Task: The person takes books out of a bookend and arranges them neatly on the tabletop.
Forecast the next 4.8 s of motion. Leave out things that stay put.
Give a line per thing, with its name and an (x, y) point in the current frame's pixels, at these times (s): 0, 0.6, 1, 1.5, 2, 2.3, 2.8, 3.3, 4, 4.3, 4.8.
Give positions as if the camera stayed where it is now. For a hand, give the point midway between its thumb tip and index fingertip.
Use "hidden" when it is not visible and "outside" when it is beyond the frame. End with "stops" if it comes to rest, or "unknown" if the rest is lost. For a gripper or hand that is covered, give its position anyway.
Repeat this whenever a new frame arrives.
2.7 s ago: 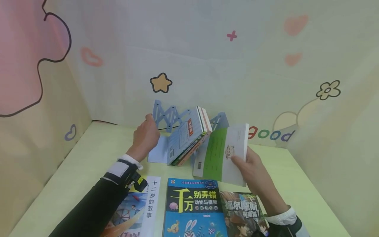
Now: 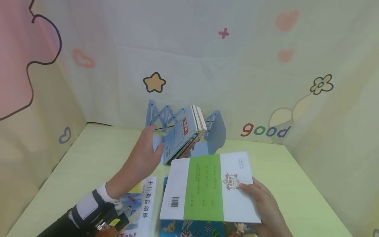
white and green book with lion cover: (208, 188) (204, 187) (201, 186) (200, 182) (198, 178) (200, 172) (199, 162) (187, 156) (180, 181) (180, 190) (182, 199)
left hand: (163, 132) (196, 175) (203, 189) (199, 189) (195, 182) (195, 174) (190, 168) (177, 155) (167, 163) (169, 171) (171, 179)
right hand: (239, 173) (233, 174) (230, 173) (232, 168) (234, 159) (237, 155) (233, 157) (238, 155) (241, 131) (232, 124) (221, 124)

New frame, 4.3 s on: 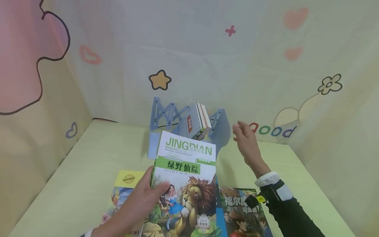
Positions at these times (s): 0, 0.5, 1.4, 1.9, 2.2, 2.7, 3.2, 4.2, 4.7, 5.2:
white and green book with lion cover: (183, 187) (185, 196) (198, 207) (196, 208) (195, 208) stops
left hand: (173, 168) (175, 177) (186, 191) (188, 196) (179, 192) (178, 197) (176, 198) (177, 202) (176, 178) (182, 140)
right hand: (236, 123) (225, 122) stops

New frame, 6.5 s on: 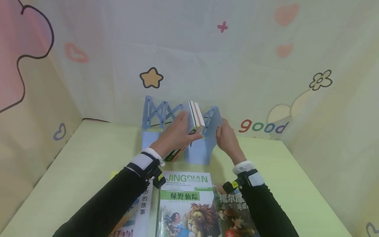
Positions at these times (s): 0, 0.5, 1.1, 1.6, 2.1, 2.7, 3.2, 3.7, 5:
light blue cartoon book with red title banner: (182, 128) (182, 128) (179, 129) (178, 129) (172, 131) (167, 134) (161, 139) (164, 146) (176, 170)
left hand: (197, 122) (198, 119) (197, 122) (189, 128) (175, 125) (165, 123) (152, 120) (148, 120) (160, 131)
right hand: (220, 122) (220, 122) (220, 122) (220, 123) (220, 123) (220, 123) (220, 123) (217, 127) (203, 147)

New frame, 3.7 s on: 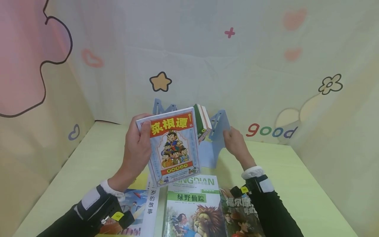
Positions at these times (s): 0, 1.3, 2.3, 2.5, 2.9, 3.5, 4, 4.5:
light blue cartoon book with red title banner: (172, 146) (183, 171) (186, 179) (185, 182) (186, 184) (196, 183) (212, 181) (227, 181)
left hand: (158, 120) (169, 132) (170, 138) (169, 140) (170, 143) (163, 141) (154, 134) (154, 125)
right hand: (224, 129) (211, 148) (192, 163) (192, 166) (192, 168) (203, 166) (217, 165) (232, 165)

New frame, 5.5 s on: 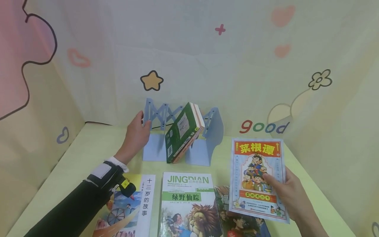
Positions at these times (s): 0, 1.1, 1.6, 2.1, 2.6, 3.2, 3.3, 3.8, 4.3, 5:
light blue cartoon book with red title banner: (258, 178) (252, 201) (244, 208) (244, 213) (241, 216) (241, 216) (240, 216) (232, 215) stops
right hand: (262, 164) (256, 185) (250, 196) (251, 202) (253, 213) (252, 211) (252, 210) (254, 188) (240, 145) (206, 117)

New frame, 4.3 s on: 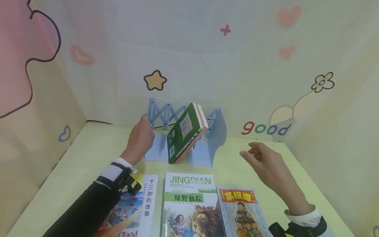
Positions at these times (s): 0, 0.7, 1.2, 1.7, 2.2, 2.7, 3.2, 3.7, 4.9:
orange book with round picture: (191, 146) (191, 146) (190, 146) (190, 145) (195, 141) (198, 143) (200, 147) (209, 152) (231, 164)
right hand: (243, 146) (209, 118) (198, 116) (202, 118) (203, 124) (210, 136) (213, 144) (225, 150) (254, 159)

